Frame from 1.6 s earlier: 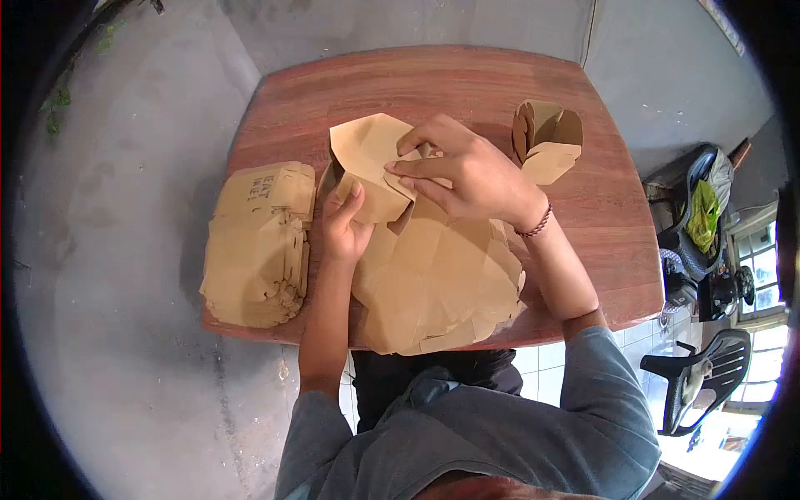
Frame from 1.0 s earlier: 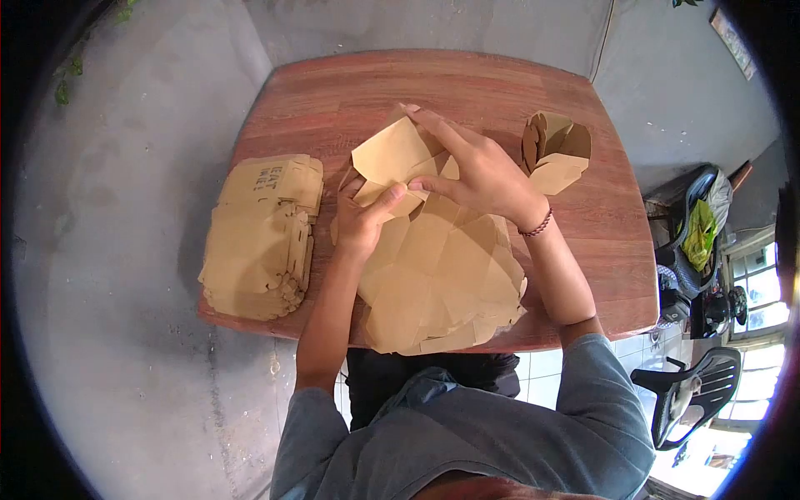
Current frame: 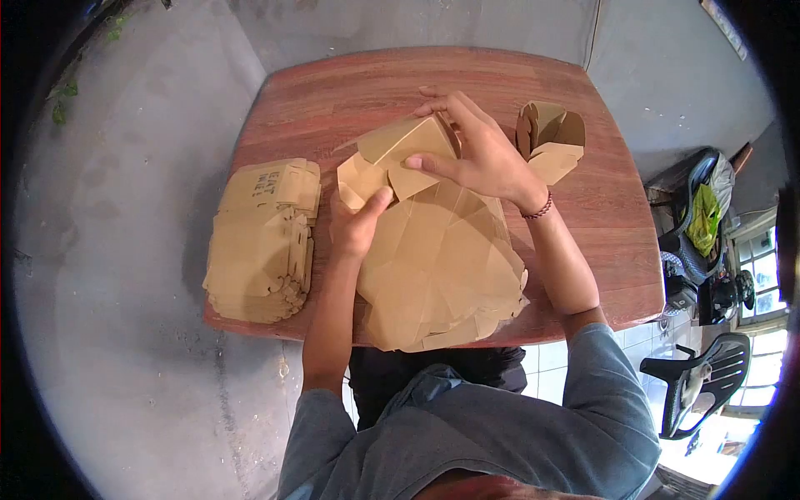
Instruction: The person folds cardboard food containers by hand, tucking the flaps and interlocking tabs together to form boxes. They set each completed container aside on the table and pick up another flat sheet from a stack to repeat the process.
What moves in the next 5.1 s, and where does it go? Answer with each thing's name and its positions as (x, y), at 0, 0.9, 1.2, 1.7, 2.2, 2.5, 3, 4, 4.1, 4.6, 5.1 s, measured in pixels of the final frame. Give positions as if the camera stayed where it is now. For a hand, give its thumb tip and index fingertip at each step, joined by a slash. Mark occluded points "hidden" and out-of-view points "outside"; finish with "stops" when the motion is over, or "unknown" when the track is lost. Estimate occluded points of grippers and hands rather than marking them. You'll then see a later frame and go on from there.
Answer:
folded brown cardboard food container: (398, 162) (406, 174) (397, 178) (392, 181) (394, 185) (393, 183) (361, 160) (364, 172) (366, 175) (358, 183) (347, 155)
left hand: (379, 189)/(374, 153) (410, 197)/(385, 157) (405, 196)/(378, 156) (393, 196)/(375, 154) (397, 198)/(381, 160) (395, 196)/(378, 158) (363, 172)/(334, 143) (316, 194)/(335, 157) (295, 204)/(335, 163) (287, 227)/(346, 167) (358, 227)/(341, 166)
right hand: (414, 168)/(420, 112) (425, 160)/(407, 115) (431, 166)/(410, 158) (421, 187)/(402, 175) (425, 186)/(420, 176) (421, 188)/(417, 175) (392, 194)/(381, 148) (406, 202)/(384, 167) (408, 210)/(384, 172) (401, 215)/(380, 174) (407, 157)/(404, 106)

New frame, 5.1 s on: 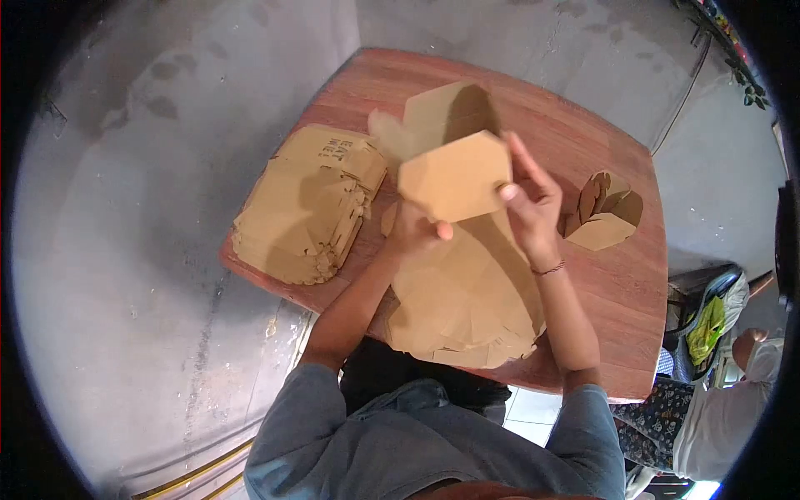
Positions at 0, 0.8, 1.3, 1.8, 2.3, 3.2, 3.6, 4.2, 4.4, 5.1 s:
folded brown cardboard food container: (450, 156) (484, 190) (489, 183) (478, 199) (467, 209) (511, 208) (502, 202) (475, 198) (475, 205) (442, 171)
left hand: (441, 227)/(433, 163) (473, 223)/(440, 162) (459, 200)/(479, 174) (422, 177)/(442, 142) (402, 169)/(433, 149) (452, 191)/(450, 145) (446, 185)/(462, 159) (435, 179)/(468, 169) (431, 175)/(456, 156) (388, 153)/(431, 138)
right hand: (505, 181)/(514, 134) (602, 201)/(593, 155) (486, 216)/(474, 202) (456, 249)/(453, 207) (441, 259)/(426, 238) (492, 236)/(498, 199) (476, 221)/(475, 185) (442, 250)/(437, 228) (437, 253)/(430, 232) (478, 265)/(478, 243)

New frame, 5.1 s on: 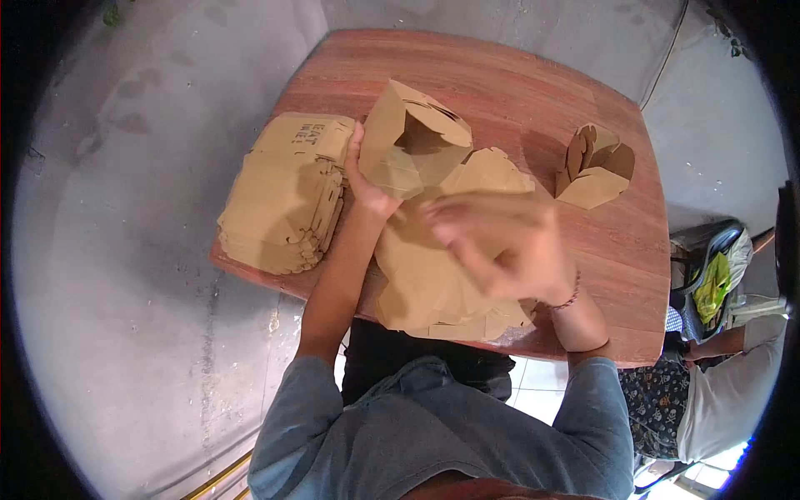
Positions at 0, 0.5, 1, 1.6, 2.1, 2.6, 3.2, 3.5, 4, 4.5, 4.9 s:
folded brown cardboard food container: (412, 140) (416, 142) (473, 153) (430, 124) (472, 138) (647, 117) (632, 129) (636, 132) (619, 145) (618, 155) (611, 153)
left hand: (354, 129)/(396, 108) (354, 138)/(386, 121) (441, 203)/(432, 146) (427, 167)/(406, 134) (464, 204)/(456, 171) (572, 180)/(576, 123) (598, 187)/(583, 111) (600, 171)/(585, 123) (598, 165)/(581, 126) (597, 160)/(584, 128) (601, 159)/(588, 122)
right hand: (449, 232)/(447, 208) (447, 183)/(463, 150) (516, 154)/(517, 121) (473, 185)/(494, 108) (525, 182)/(514, 164) (666, 154)/(667, 134) (658, 160)/(659, 143) (661, 162)/(661, 142) (642, 161)/(638, 151) (628, 161)/(632, 160) (616, 159)/(622, 162)

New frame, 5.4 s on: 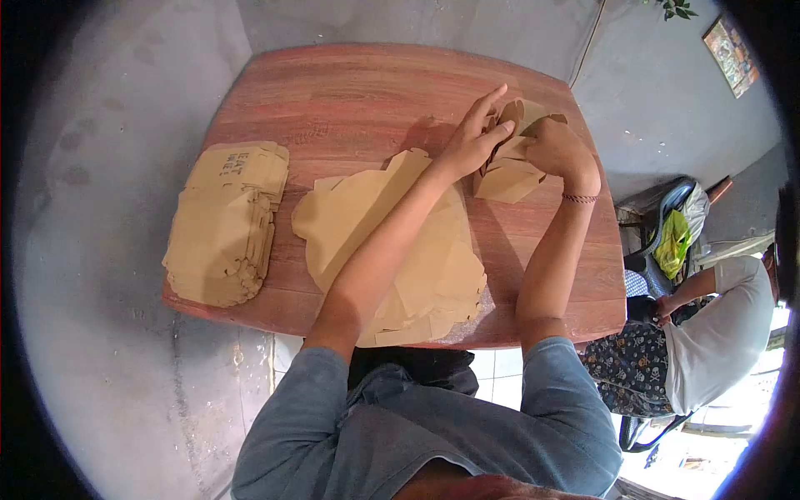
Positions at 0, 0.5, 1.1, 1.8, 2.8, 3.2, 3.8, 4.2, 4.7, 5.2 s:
flat die-cut cardboard sheet: (392, 246) (392, 246) (392, 246) (392, 246) (392, 246) (396, 246) (385, 227) (412, 120) (334, 189) (343, 167)
left hand: (515, 123)/(499, 89) (517, 136)/(501, 101) (518, 143)/(510, 108) (420, 43)/(436, 25) (377, 182)/(369, 164) (376, 185)/(369, 168) (332, 159)/(327, 149) (307, 166)/(271, 138) (281, 192)/(289, 174) (273, 161)/(298, 147)
right hand: (528, 145)/(533, 149) (536, 116)/(540, 100) (526, 122)/(528, 113) (559, 95)/(563, 78) (418, 167)/(419, 159) (418, 152)/(410, 140) (416, 113)/(418, 109) (578, 97)/(593, 84) (340, 287)/(310, 274) (323, 217)/(330, 209)

